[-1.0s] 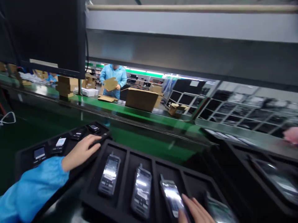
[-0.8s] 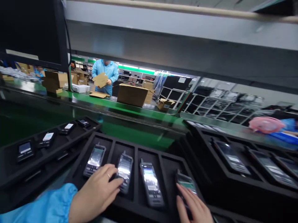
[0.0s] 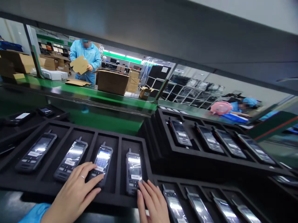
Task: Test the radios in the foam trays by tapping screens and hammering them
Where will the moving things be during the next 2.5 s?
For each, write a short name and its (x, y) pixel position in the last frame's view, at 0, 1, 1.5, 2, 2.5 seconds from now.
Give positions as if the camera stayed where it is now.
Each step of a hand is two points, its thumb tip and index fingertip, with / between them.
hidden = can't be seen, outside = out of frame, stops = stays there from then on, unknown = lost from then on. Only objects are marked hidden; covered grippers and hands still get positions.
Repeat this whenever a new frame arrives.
left hand: (95, 186)/(101, 176) (99, 183)/(104, 174) (101, 184)/(104, 174) (99, 181)/(103, 166) (107, 168)/(107, 151)

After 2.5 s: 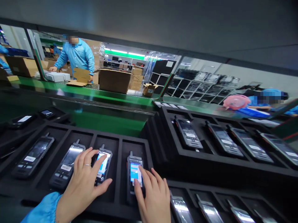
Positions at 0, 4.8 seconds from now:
left hand: (105, 173)/(105, 156) (44, 165)/(48, 154)
right hand: (136, 182)/(140, 168) (93, 195)/(90, 183)

